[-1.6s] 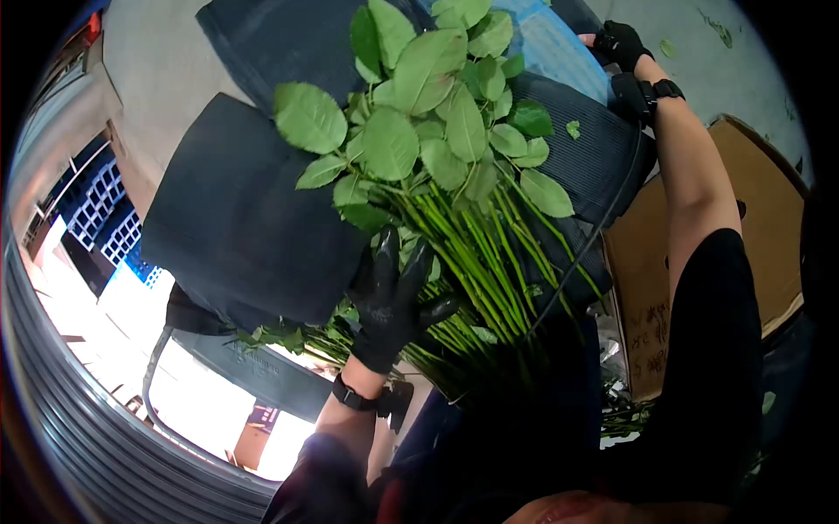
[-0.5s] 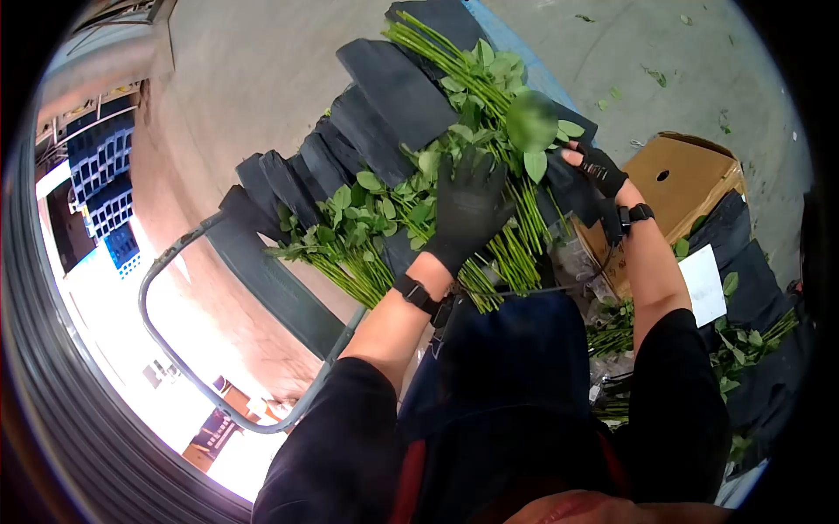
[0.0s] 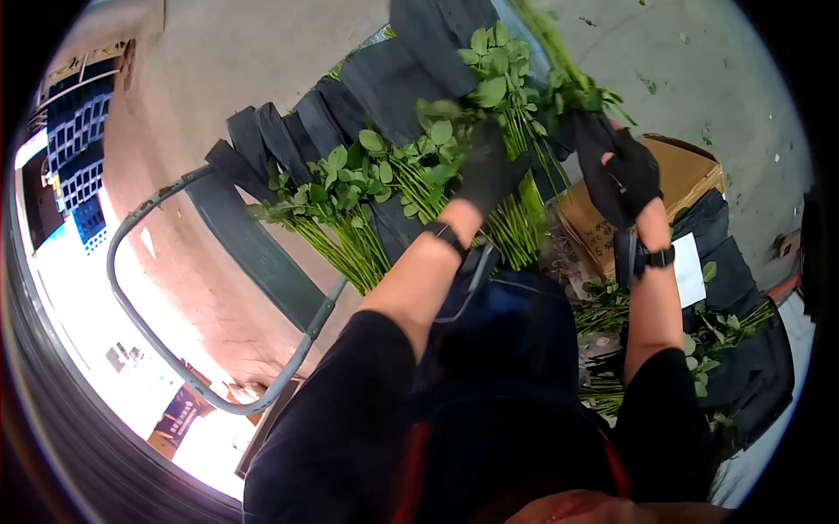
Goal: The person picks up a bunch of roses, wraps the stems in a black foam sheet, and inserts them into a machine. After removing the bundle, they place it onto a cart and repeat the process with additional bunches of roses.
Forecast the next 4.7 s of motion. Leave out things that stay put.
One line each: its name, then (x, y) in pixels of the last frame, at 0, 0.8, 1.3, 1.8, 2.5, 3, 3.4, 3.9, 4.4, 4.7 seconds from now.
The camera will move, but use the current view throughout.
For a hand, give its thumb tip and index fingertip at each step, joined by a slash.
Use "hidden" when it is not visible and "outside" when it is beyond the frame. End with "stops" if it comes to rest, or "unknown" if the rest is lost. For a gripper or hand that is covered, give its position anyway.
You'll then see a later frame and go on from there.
rose bunch in black wrap: (581, 105) (503, 118) (519, 117) stops
rose bunch in black wrap: hidden (692, 414) (692, 414) (692, 414) (693, 407) (685, 522) outside outside (503, 512) (498, 510)
left hand: (525, 159)/(491, 118) (420, 310)/(419, 285) (426, 354)/(431, 331) (625, 495)/(647, 470) (647, 486)/(657, 468) outside/(654, 521) outside outside (544, 517)/(549, 518) (567, 475)/(585, 485)
right hand: (610, 155)/(611, 123) (520, 218)/(528, 190) (506, 404)/(523, 388) (646, 513)/(649, 513) (717, 434)/(721, 429) unknown

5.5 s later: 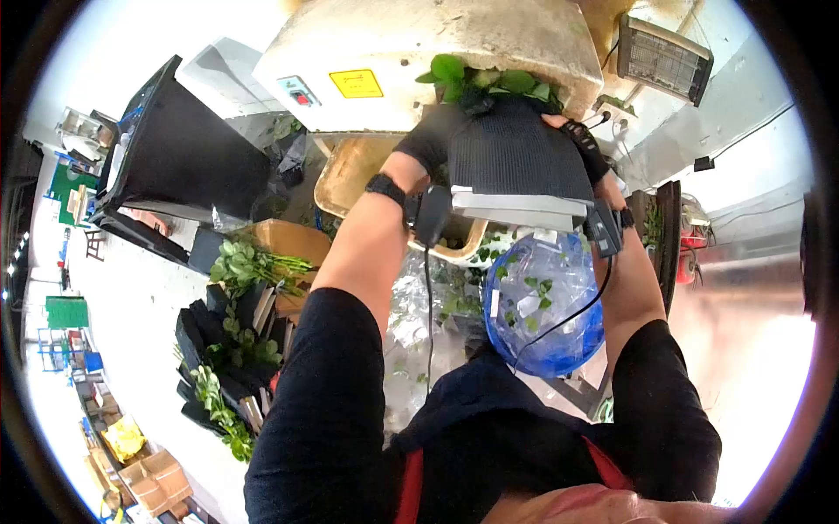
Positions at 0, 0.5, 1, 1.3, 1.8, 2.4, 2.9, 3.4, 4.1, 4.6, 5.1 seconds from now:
rose bunch in black wrap: (514, 131) (475, 223) (347, 415) (310, 520) outside outside stops
rose bunch in black wrap: hidden hidden hidden hidden hidden (230, 389) (230, 389) (229, 391) (228, 359) (291, 379) (389, 414)
rose bunch in black wrap: hidden hidden hidden hidden hidden (244, 437) (244, 437) (244, 437) (238, 462) (296, 450) (417, 432)
left hand: (483, 117)/(493, 101) (464, 251)/(462, 231) (340, 474)/(317, 452) outside outside outside (252, 462)/(255, 457) (228, 504)/(226, 493) (217, 469)/(217, 467) (321, 487)/(311, 474) outside
right hand: (555, 121)/(542, 117) (514, 250)/(510, 238) (399, 383)/(393, 366) (321, 500)/(310, 491) (390, 496)/(381, 484) (235, 441)/(242, 438) (226, 390)/(218, 382) (177, 364)/(170, 364) (226, 376)/(233, 361) (293, 395)/(292, 387) (460, 447)/(455, 439)

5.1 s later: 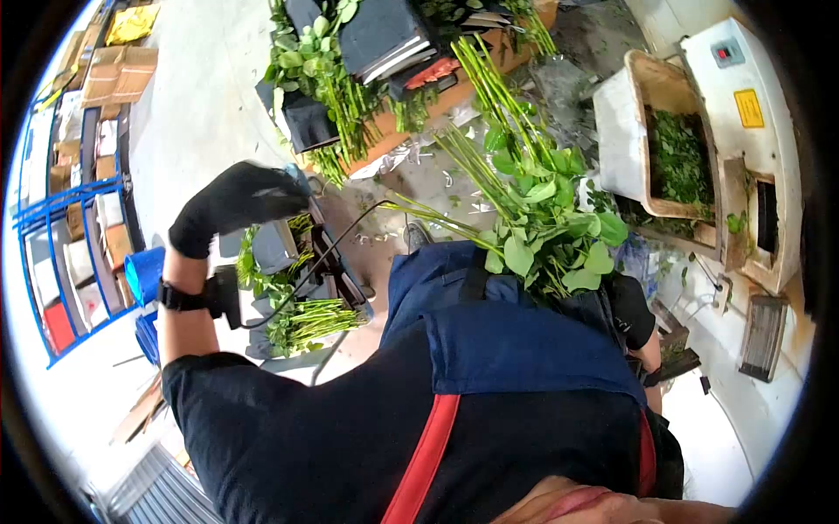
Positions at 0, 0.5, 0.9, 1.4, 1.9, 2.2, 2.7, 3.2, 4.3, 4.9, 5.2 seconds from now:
rose bunch in black wrap: (564, 216) (597, 244) (647, 225) (679, 260) (665, 274) (689, 255) (746, 228) (640, 188) (261, 255) hidden hidden
rose bunch in black wrap: (531, 249) (554, 251) (611, 210) (672, 239) (669, 253) (708, 235) (749, 208) (640, 200) (270, 288) (254, 266) (254, 266)
rose bunch in black wrap: (374, 26) (374, 26) (374, 26) (374, 26) (374, 26) (374, 26) (374, 26) (374, 26) (374, 26) (368, 10) (376, 6)
left hand: (291, 209)/(297, 200) (226, 174)/(239, 175) (612, 237)/(625, 227) (710, 282)/(719, 258) (669, 287)/(675, 274) (698, 254)/(701, 246) (749, 203)/(749, 201) (634, 175)/(637, 161) (295, 287)/(289, 285) (313, 64)/(325, 64) (343, 34)/(347, 25)
right hand: (612, 309)/(611, 299) (621, 327)/(621, 314) (647, 288)/(648, 274) (654, 323)/(658, 305) (665, 322)/(664, 303) (714, 301)/(711, 282) (761, 262)/(763, 252) (638, 224)/(640, 213) (309, 203)/(309, 191) outside/(368, 11) outside

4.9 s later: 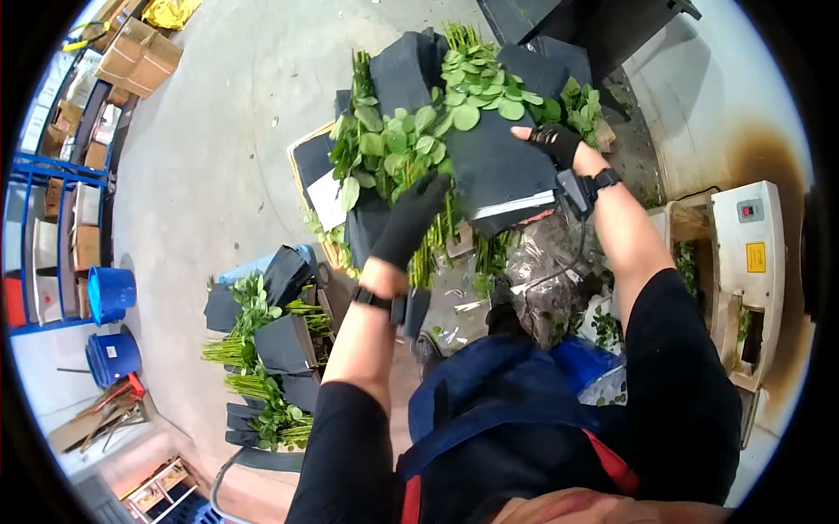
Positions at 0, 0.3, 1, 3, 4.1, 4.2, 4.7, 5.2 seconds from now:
rose bunch in black wrap: (488, 124) (496, 126) (655, 368) (294, 389) (265, 349) stops
rose bunch in black wrap: (413, 124) (413, 124) (413, 124) (413, 124) (413, 124) (413, 124) (431, 103) (575, 97)
rose bunch in black wrap: (531, 76) (531, 76) (531, 76) (531, 76) (531, 76) (531, 76) (514, 97) (602, 126)
left hand: (443, 186)/(445, 185) (476, 156)/(472, 140) (653, 401)/(668, 366) (308, 441)/(298, 432) (469, 231)/(463, 224) (492, 193)/(481, 182) (433, 77)/(415, 83) (625, 145)/(631, 110)
right hand: (520, 125)/(515, 141) (557, 131)/(539, 137) (656, 426)/(661, 398) (449, 372)/(446, 349) (565, 110)/(553, 96) (556, 100)/(532, 85) (542, 83)/(525, 76) (656, 105)/(643, 91)

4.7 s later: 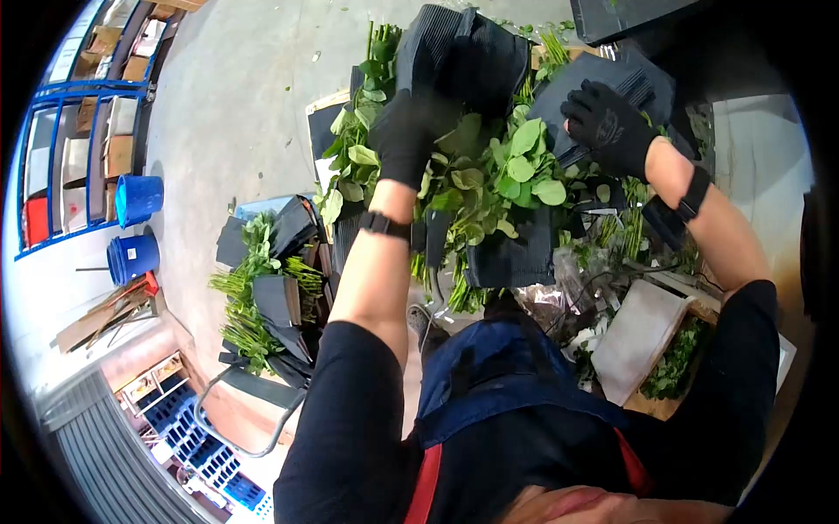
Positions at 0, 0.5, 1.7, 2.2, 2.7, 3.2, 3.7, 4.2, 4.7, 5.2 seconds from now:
rose bunch in black wrap: (433, 131) (550, 279) (576, 499) (608, 491) (645, 481) (655, 472) (551, 408) (277, 397) (262, 356) (258, 353)
rose bunch in black wrap: (551, 138) (606, 304) (568, 498) (609, 484) (651, 472) (654, 466) (528, 422) (281, 411) (263, 369) (253, 369)
left hand: (439, 101)/(419, 100) (591, 361)/(625, 343) (572, 521)/(584, 511) (599, 495)/(615, 490) (651, 480)/(655, 478) (664, 480)/(669, 474) (525, 440)/(538, 411) (277, 415)/(271, 407) (263, 373)/(261, 373) (273, 336)/(271, 328)
right hand: (589, 139)/(570, 121) (688, 317)/(682, 299) (555, 521)/(556, 510) (577, 514)/(584, 508) (627, 506)/(633, 496) (637, 493)/(641, 483) (534, 433)/(533, 422) (420, 424)/(428, 413) (381, 412)/(383, 395) (408, 303)/(417, 296)

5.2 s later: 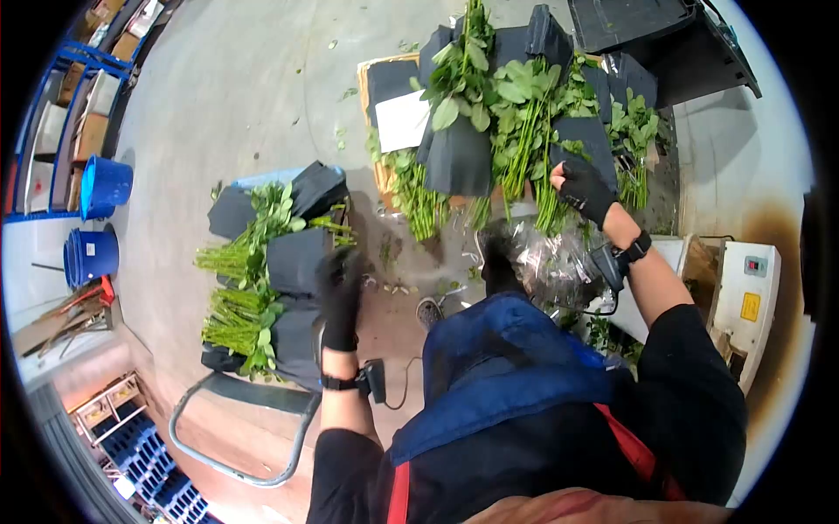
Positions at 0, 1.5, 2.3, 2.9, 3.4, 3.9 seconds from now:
rose bunch in black wrap: (535, 98) (604, 233) (684, 407) (719, 382) (672, 318) (279, 247)
left hand: (351, 264)/(344, 256) (554, 283)/(561, 267) (679, 414)/(684, 409) (731, 372)/(729, 373) (677, 317)/(672, 298) (294, 287)/(296, 276)
right hand: (553, 184)/(554, 183) (641, 275)/(642, 252) (672, 430)/(671, 418) (723, 398)/(722, 391) (655, 334)/(649, 327) (395, 236)/(387, 208)

